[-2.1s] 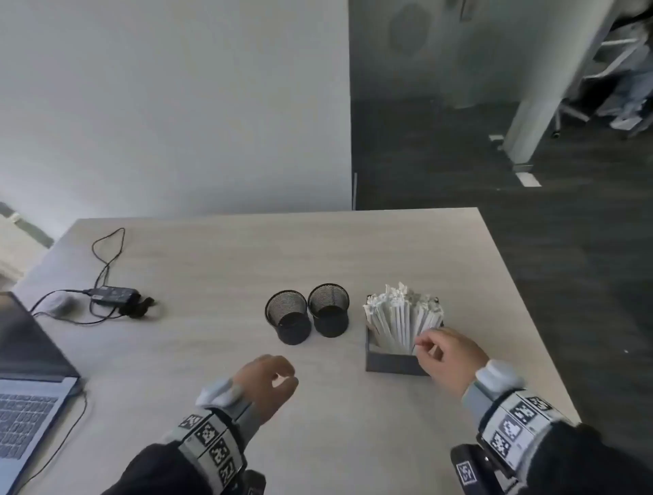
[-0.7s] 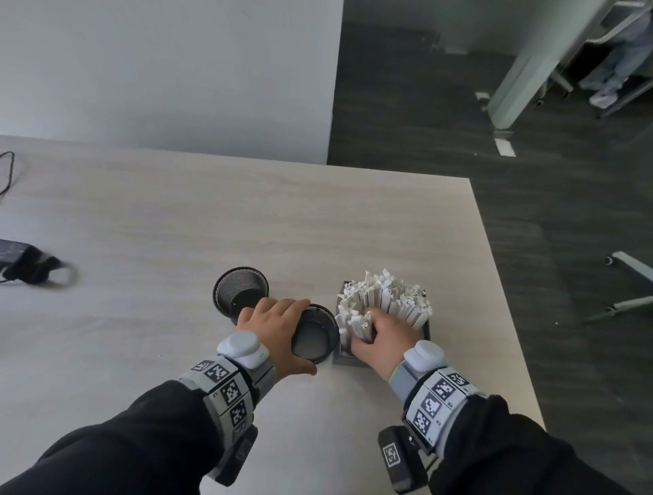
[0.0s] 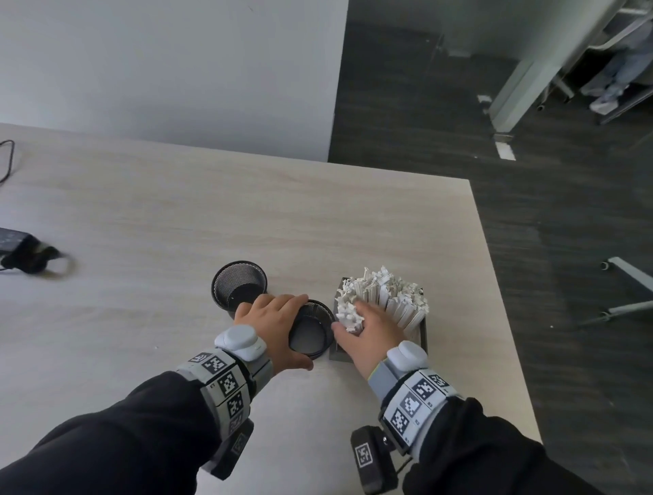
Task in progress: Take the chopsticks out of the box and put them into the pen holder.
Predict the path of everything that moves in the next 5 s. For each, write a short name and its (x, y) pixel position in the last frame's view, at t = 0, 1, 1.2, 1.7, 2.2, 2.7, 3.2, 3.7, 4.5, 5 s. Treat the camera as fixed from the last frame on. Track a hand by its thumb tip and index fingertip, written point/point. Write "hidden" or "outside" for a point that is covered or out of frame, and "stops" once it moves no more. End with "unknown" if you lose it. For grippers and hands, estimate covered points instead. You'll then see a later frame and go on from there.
bunch of paper-wrapped chopsticks: (350, 317) (450, 292) (461, 284) (315, 318) (308, 318) (308, 318) (308, 318) (308, 318) hidden hidden
bunch of paper-wrapped chopsticks: hidden hidden hidden hidden hidden (344, 312) (354, 326) (421, 301) hidden hidden
right hand: (335, 321)/(344, 317) (454, 265)/(442, 277) (467, 261)/(452, 269) (297, 301)/(316, 314) (375, 319)/(372, 317) (333, 319)/(352, 318) (337, 322)/(352, 338) (427, 282)/(425, 290) (376, 310)/(372, 314) (331, 310)/(355, 293)

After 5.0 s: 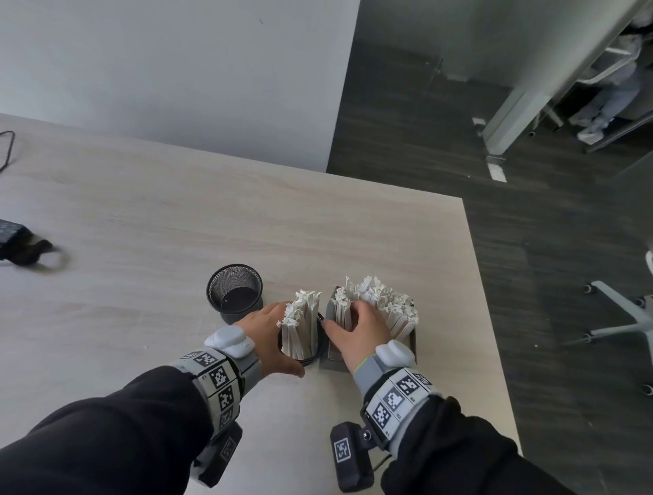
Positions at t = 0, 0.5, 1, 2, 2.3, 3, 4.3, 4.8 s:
black mesh pen holder: (304, 344) (303, 343) (304, 342) (294, 349) (294, 358) stops
bunch of paper-wrapped chopsticks: (342, 308) (346, 325) (402, 307) (303, 316) hidden hidden hidden hidden
few paper-wrapped chopsticks: hidden hidden (343, 280) (343, 280) (343, 280) (330, 306) (330, 307) (321, 330)
left hand: (307, 371)/(295, 303) (307, 371)/(296, 302) (307, 371)/(296, 303) (308, 374)/(302, 309) (306, 342)/(299, 310) (305, 357)/(293, 312) (313, 362)/(292, 304) (303, 360)/(290, 304)
right hand: (325, 317)/(348, 302) (330, 318)/(344, 337) (407, 287)/(401, 296) (297, 326)/(305, 298) (293, 336)/(299, 284) (347, 309)/(334, 302) (338, 294)/(336, 300) (325, 317)/(326, 321)

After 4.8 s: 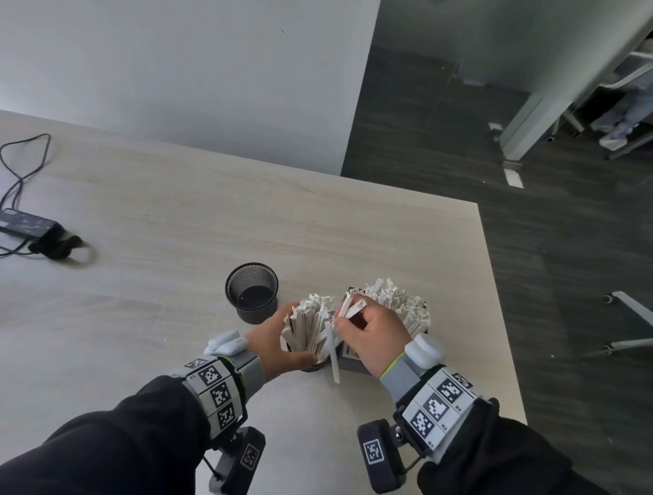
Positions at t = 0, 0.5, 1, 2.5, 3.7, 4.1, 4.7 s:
few paper-wrapped chopsticks: (339, 325) (329, 303) (340, 328) hidden hidden hidden hidden
bunch of paper-wrapped chopsticks: hidden hidden hidden (358, 304) (343, 317) (326, 328) hidden
left hand: (317, 358)/(305, 303) (320, 365)/(306, 308) (320, 358)/(306, 310) (323, 370)/(313, 315) (322, 372)/(312, 320) (324, 374)/(310, 323) (316, 349)/(305, 323)
right hand: (339, 316)/(340, 320) (330, 295)/(330, 300) (342, 322)/(338, 323) (328, 309)/(348, 313) (343, 298)/(339, 312) (310, 332)/(320, 298) (296, 355)/(290, 327)

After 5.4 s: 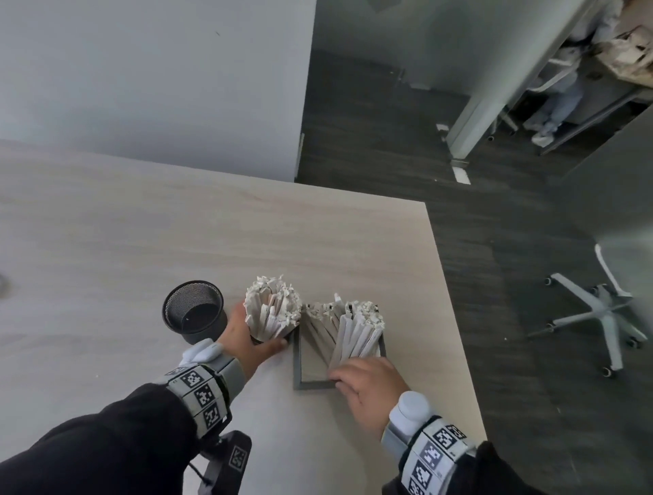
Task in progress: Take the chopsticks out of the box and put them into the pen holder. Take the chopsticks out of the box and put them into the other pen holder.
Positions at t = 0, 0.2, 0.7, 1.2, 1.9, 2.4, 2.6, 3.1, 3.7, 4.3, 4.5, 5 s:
black mesh pen holder: (271, 329) (279, 316) stops
black mesh pen holder: (195, 310) (195, 310) (204, 311) (233, 359) (274, 369) stops
bunch of paper-wrapped chopsticks: hidden hidden hidden (329, 328) (317, 335) (336, 335) (359, 344) (316, 342) (264, 363) stops
bunch of paper-wrapped chopsticks: hidden hidden hidden hidden hidden hidden hidden hidden hidden (362, 339) (361, 336) (331, 338)
left hand: (284, 341)/(252, 307) (290, 325)/(257, 284) (233, 320)/(190, 260) (246, 394)/(228, 324) (284, 408)/(276, 330) (283, 408)/(276, 330) (282, 409)/(276, 331) (283, 411)/(276, 332) (281, 408)/(273, 342) stops
right hand: (339, 384)/(328, 382) (360, 394)/(345, 386) (340, 353)/(336, 337) (330, 347)/(339, 317) (320, 346)/(320, 326) (328, 343)/(331, 350) (349, 322)/(357, 328) (319, 317)/(320, 329) (296, 348)/(301, 325) (368, 326)/(389, 301) (358, 328)/(370, 307) (327, 343)/(329, 336)

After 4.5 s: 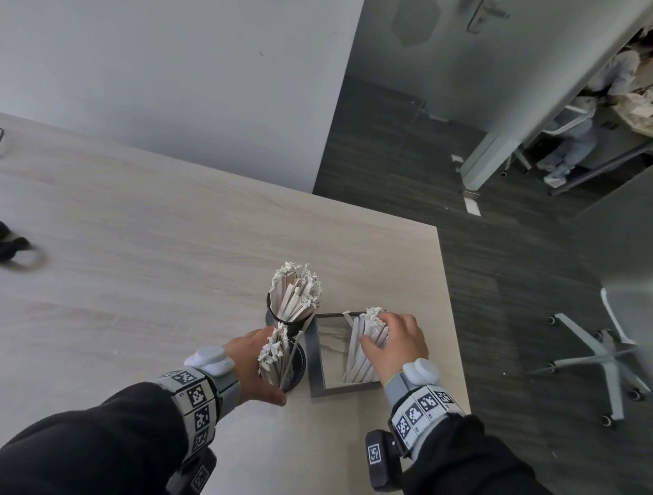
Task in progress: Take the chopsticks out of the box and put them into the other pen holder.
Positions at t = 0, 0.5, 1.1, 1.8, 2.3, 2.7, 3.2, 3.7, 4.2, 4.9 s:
bunch of paper-wrapped chopsticks: (366, 344) (338, 342) (351, 341) (400, 331) (301, 353) hidden hidden hidden hidden hidden
bunch of paper-wrapped chopsticks: hidden hidden hidden (341, 360) hidden hidden hidden hidden (327, 344) (326, 346)
left hand: (289, 401)/(285, 340) (290, 402)/(286, 339) (290, 403)/(286, 338) (290, 402)/(287, 339) (288, 401)/(286, 341) (293, 396)/(286, 328) (298, 363)/(293, 334) (291, 398)/(282, 329) stops
right hand: (364, 335)/(377, 317) (334, 346)/(337, 339) (349, 350)/(351, 350) (407, 314)/(399, 319) (284, 356)/(287, 350) (323, 347)/(339, 327) (304, 341)/(299, 350) (329, 340)/(322, 324) (328, 351)/(332, 338) unknown

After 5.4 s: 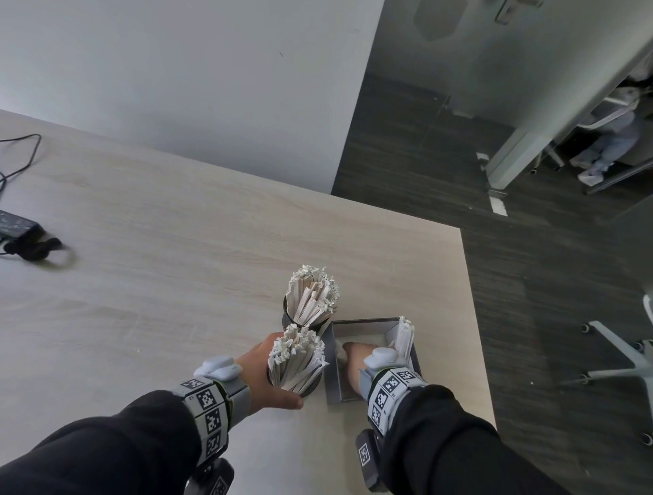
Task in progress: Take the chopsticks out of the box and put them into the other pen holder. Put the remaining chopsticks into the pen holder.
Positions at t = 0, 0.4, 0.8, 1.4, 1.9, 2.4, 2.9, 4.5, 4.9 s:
bunch of paper-wrapped chopsticks: (342, 353) (370, 331) (400, 344) (335, 361) (321, 354) (311, 353) (320, 354) hidden hidden
left hand: (306, 404)/(294, 334) (306, 404)/(295, 335) (306, 404)/(295, 335) (304, 408)/(295, 340) (303, 407)/(295, 340) (308, 364)/(302, 339) (301, 395)/(293, 332) (304, 403)/(294, 335) (304, 402)/(294, 335)
right hand: (328, 368)/(368, 307) (351, 330)/(357, 355) (405, 316)/(387, 336) (352, 332)/(334, 349) (316, 332)/(321, 351) (306, 359)/(302, 347) (314, 361)/(319, 319) unknown

